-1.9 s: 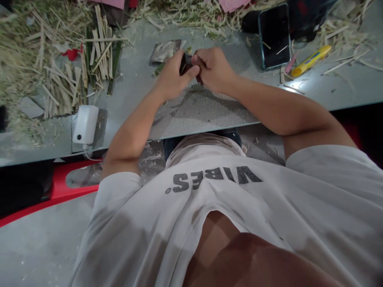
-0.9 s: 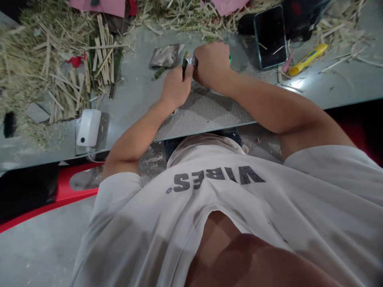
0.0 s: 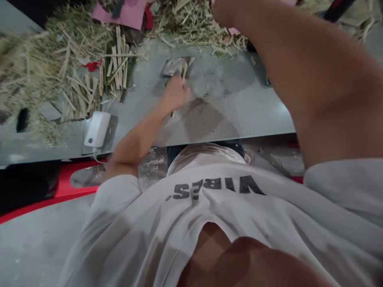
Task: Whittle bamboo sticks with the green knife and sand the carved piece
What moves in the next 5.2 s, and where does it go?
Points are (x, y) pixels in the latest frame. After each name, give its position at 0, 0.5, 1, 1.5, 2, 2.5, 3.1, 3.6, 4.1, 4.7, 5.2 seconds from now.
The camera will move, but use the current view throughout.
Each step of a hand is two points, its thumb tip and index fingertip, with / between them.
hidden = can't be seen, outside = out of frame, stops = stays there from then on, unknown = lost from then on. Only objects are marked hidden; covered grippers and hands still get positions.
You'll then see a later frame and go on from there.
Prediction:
green utility knife: (212, 59) (209, 52) (216, 82) (215, 96) (218, 97) (216, 98) (217, 98) (214, 100) (216, 98) (209, 99) (209, 97)
green bamboo stick: (179, 88) (178, 77) (185, 89) (184, 93) (189, 96) (188, 96) (189, 96) (189, 95) (190, 95) (187, 94) (187, 97)
left hand: (191, 87)/(180, 85) (184, 78)/(178, 75) (197, 59)/(188, 81) (195, 74)/(190, 82) (208, 90)/(197, 86) (210, 84)/(196, 86) (211, 86)/(198, 86) unknown

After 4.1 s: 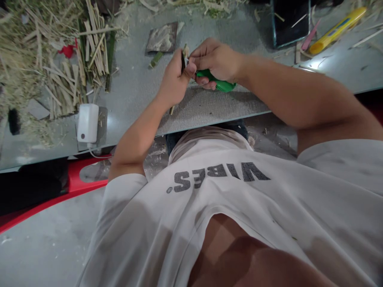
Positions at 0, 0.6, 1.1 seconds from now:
green utility knife: (211, 77) (203, 80) (203, 76)
right hand: (187, 70)/(193, 76) (190, 63)/(196, 73) (189, 43)/(196, 61)

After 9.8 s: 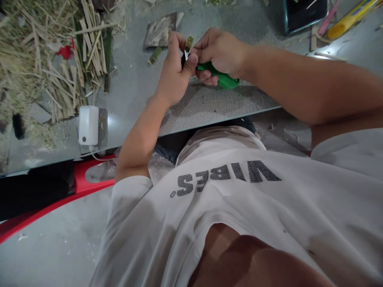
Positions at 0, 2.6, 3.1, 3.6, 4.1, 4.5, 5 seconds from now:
right hand: (189, 74)/(198, 69) (184, 74)/(200, 74) (179, 64)/(199, 68) (178, 63)/(196, 69) (183, 72)/(194, 73) (176, 64)/(196, 69) (178, 65)/(200, 72)

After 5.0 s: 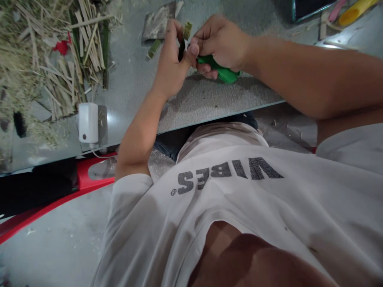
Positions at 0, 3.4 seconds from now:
left hand: (191, 45)/(185, 42) (186, 41)/(174, 36)
right hand: (177, 57)/(200, 65) (187, 21)/(200, 52)

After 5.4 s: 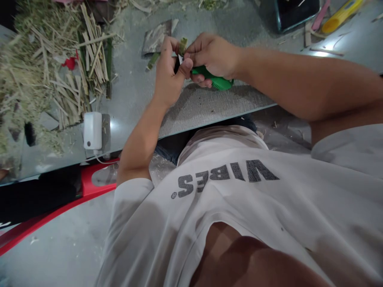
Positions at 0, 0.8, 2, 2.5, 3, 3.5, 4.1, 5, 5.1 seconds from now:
right hand: (181, 78)/(190, 76) (172, 58)/(196, 67) (183, 67)/(189, 71) (182, 68)/(190, 74) (182, 66)/(189, 73) (182, 67)/(192, 73) stops

